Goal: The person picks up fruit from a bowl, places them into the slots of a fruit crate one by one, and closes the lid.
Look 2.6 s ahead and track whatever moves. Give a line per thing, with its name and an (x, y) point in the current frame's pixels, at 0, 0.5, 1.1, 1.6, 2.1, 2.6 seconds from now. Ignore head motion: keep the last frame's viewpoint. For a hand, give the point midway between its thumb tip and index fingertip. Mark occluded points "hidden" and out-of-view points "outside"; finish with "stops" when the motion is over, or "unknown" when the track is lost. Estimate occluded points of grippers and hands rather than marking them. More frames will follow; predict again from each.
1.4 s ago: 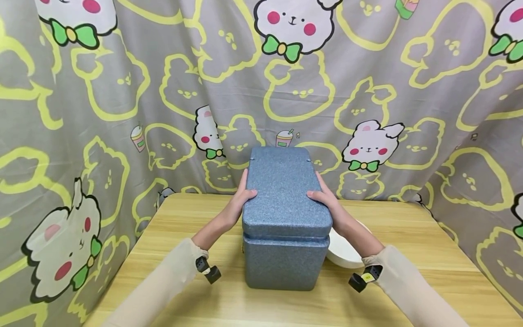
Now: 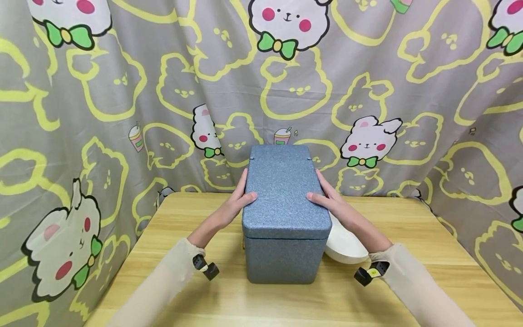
left hand: (250, 179) (255, 189) (259, 185) (258, 189) (265, 174) unknown
right hand: (314, 180) (312, 192) (310, 189) (311, 195) (303, 177) unknown

